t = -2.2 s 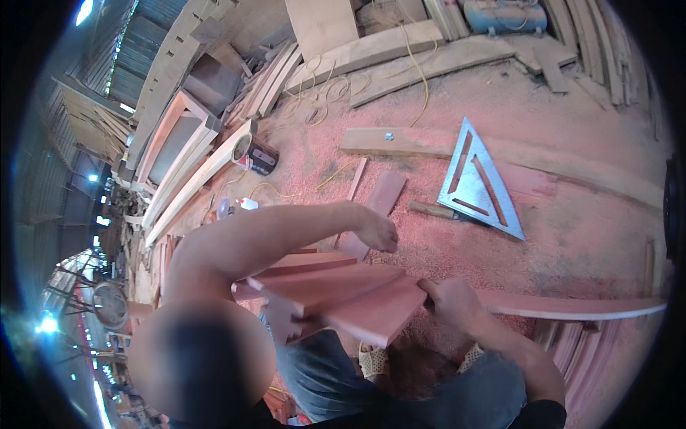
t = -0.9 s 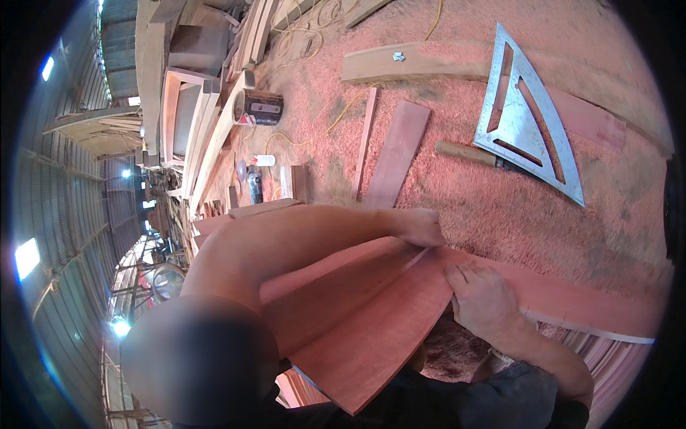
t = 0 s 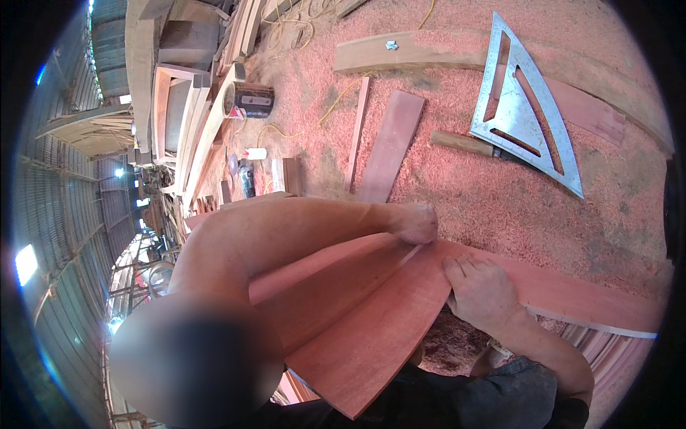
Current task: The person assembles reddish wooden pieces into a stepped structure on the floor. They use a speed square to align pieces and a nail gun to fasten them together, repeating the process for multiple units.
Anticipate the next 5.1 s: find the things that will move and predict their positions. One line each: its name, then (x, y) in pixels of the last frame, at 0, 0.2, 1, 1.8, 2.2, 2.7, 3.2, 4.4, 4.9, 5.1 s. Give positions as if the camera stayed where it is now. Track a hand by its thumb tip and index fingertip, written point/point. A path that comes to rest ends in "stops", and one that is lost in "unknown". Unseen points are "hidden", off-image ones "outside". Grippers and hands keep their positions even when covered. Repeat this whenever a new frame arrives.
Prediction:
stepped reddish wooden assembly: (354, 292) (355, 293) (372, 192) (360, 275) (360, 275) (367, 302) (363, 301) (345, 225) (296, 271) (291, 268)
blue nail gun: hidden hidden (262, 304) (238, 286) (102, 253) (400, 203) (401, 202) (236, 328) (329, 292) (322, 320)
left hand: (423, 244)/(422, 236) (426, 243)/(422, 236) (227, 284)/(229, 269) (232, 282)/(235, 282) (109, 273)/(99, 260) (439, 205)/(429, 196) (441, 200)/(430, 194) (229, 328)/(227, 324) (340, 285)/(323, 276) (334, 289)/(328, 284)
right hand: (452, 288)/(453, 268) (453, 286)/(455, 271) (479, 255)/(477, 236) (469, 289)/(462, 265) (471, 292)/(461, 268) (462, 296)/(453, 271) (458, 298)/(451, 273) (465, 268)/(462, 251) (392, 356)/(391, 294) (382, 349)/(385, 293)

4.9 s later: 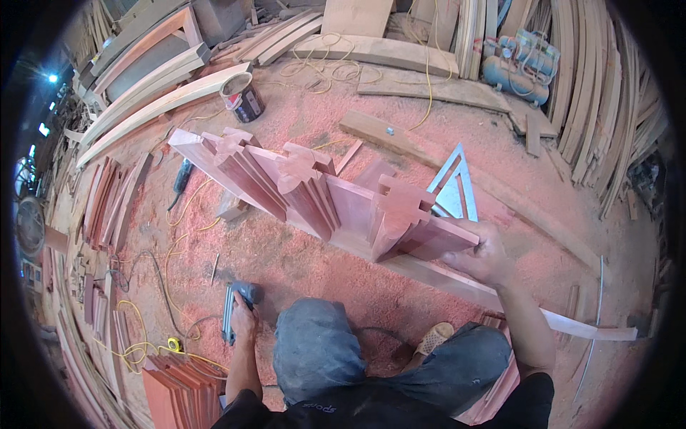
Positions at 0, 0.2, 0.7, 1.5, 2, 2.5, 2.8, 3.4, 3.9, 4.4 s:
stepped reddish wooden assembly: (348, 214) (347, 209) (338, 196) (331, 197) (339, 203) stops
blue nail gun: (240, 306) (254, 321) (247, 315) (235, 306) stops
metal speed square: (453, 191) (453, 191) (458, 195) (479, 187) (501, 255) (486, 256) (489, 258) (481, 268) (480, 265) (502, 241)
left hand: (250, 304)/(234, 290) (272, 293)/(260, 290) (430, 241)/(433, 220) (431, 231)/(418, 222) (431, 225)/(426, 213) (431, 227)/(422, 217) (428, 226)/(425, 216) (430, 231)/(424, 221) (430, 231)/(421, 219) (438, 231)/(425, 219)
right hand: (442, 261)/(435, 227) (439, 254)/(433, 224) (482, 212)/(456, 212) (493, 234)/(494, 238) (501, 291)/(505, 290) (491, 291)/(495, 285) (492, 290)/(496, 286) (490, 292)/(492, 288) (489, 292)/(492, 288) (506, 276)/(508, 280)

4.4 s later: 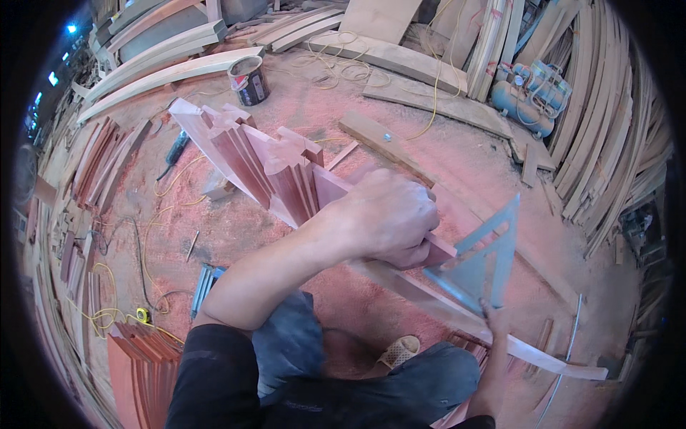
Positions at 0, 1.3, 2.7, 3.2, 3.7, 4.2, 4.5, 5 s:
stepped reddish wooden assembly: (322, 193) (339, 181) (292, 247) (286, 254) (285, 259) (281, 261) (285, 272) (286, 276)
blue nail gun: (207, 287) (207, 287) (152, 265) (217, 41) (379, 152) (379, 169) (376, 167) (385, 152)
metal speed square: (482, 263) (447, 251) stops
left hand: (418, 241)/(406, 228) (299, 256)/(311, 218) (152, 254)/(150, 256) (176, 84)/(181, 43) (389, 171)/(362, 154) (405, 190)/(377, 174) (406, 190)/(372, 173) (432, 184)/(390, 168)
right hand: (481, 298)/(483, 303) (393, 280)/(393, 250) (383, 287)/(377, 267) (378, 296)/(377, 260) (380, 306)/(368, 274) (375, 318)/(366, 276) stops

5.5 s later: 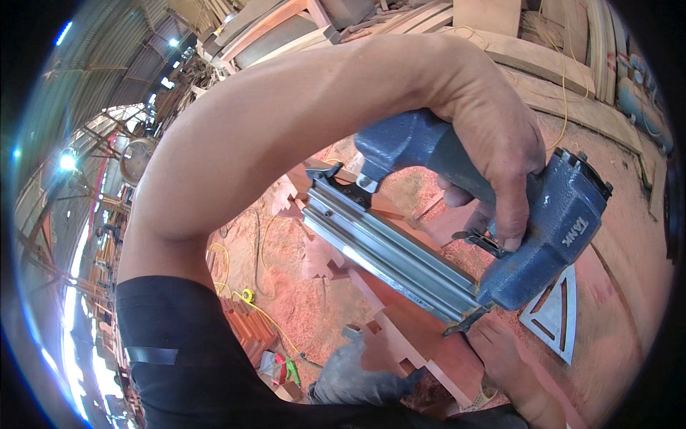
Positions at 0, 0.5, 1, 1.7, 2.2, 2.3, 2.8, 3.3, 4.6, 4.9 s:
stepped reddish wooden assembly: (381, 300) (394, 301) (392, 288) (395, 288) (392, 291) (394, 289) (399, 268) (436, 243) (461, 203) (510, 247)
blue nail gun: (461, 220) (441, 211) (490, 216) (480, 235) (482, 236) (484, 234) (276, 99) (285, 264) (324, 251) (323, 247)
left hand: (505, 259)/(487, 235) (487, 257)/(481, 250) (527, 239)/(520, 232) (505, 249)/(495, 240) (505, 250)/(496, 241) (505, 248)/(497, 238) (288, 91)/(295, 56) (289, 264)/(281, 258) (339, 259)/(340, 251) (396, 243)/(393, 199)
right hand: (458, 364)/(462, 324) (469, 362)/(470, 338) (454, 364)/(462, 321) (442, 369)/(451, 328) (444, 371)/(453, 330) (445, 369)/(456, 327) (464, 349)/(474, 307) (501, 317)/(507, 296) (523, 316)/(534, 299) (505, 318)/(511, 302)

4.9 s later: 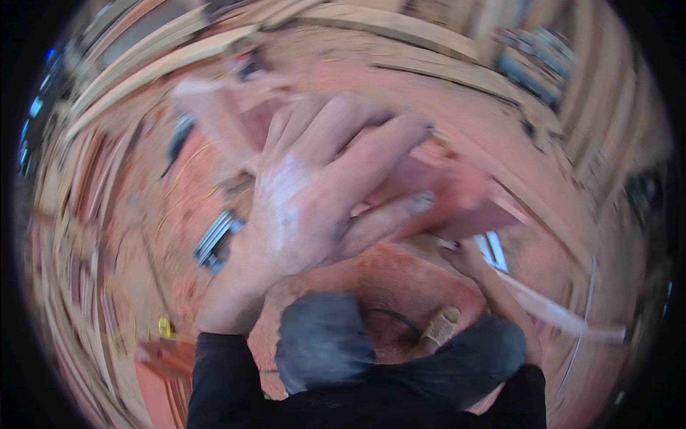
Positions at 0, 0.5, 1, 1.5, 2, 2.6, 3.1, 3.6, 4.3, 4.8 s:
stepped reddish wooden assembly: (423, 188) (471, 209) (472, 220) (464, 214) (391, 182) (391, 175) (394, 170) (388, 176) (360, 182) (451, 229)
grooved reddish wooden post: hidden hidden (507, 351) (492, 343) (568, 294) (534, 210) (503, 238) (505, 237) (417, 211) (463, 231)
left hand: (391, 177)/(399, 123) (477, 215)/(483, 189) (481, 196)/(474, 169) (481, 188)/(473, 167) (508, 205)/(485, 182) (517, 203)/(497, 184) (515, 197)/(494, 189) (518, 203)/(495, 192) (626, 214)/(576, 151) (550, 219)/(523, 206)
right hand: (440, 250)/(441, 235) (513, 307)/(522, 297) (477, 351)/(497, 349) (477, 354)/(497, 355) (563, 304)/(578, 291) (505, 234)/(537, 206) (465, 260)/(489, 231) (456, 272)/(463, 239) (444, 261)/(434, 234) (438, 271)/(443, 264)

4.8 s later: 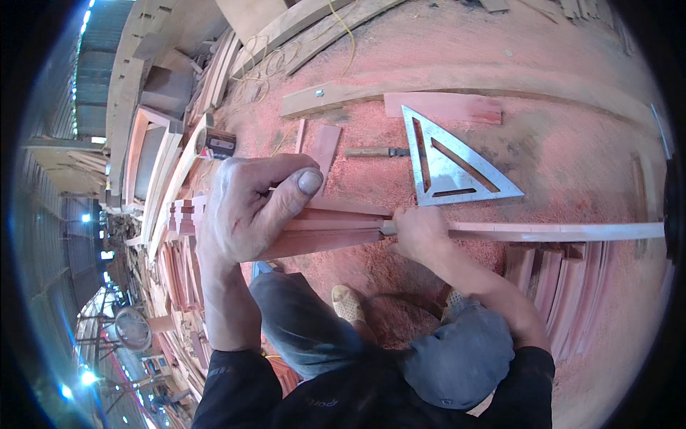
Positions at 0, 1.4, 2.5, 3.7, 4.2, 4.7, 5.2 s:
stepped reddish wooden assembly: (289, 231) (271, 211) (258, 223) (257, 234) (268, 226) stops
grooved reddish wooden post: (322, 218) (365, 225) (319, 224) (316, 242) (345, 266) (354, 267) (364, 267)
left hand: (314, 179)/(306, 176) (337, 170)/(326, 176) (271, 291)/(259, 185) (269, 255)/(265, 213) (277, 257)/(265, 233) stops
right hand: (393, 243)/(405, 230) (391, 244)/(415, 220) (395, 237)/(414, 223) (390, 238)/(409, 227) (404, 249)/(420, 237) (412, 247)/(419, 235) (414, 249)/(420, 237)

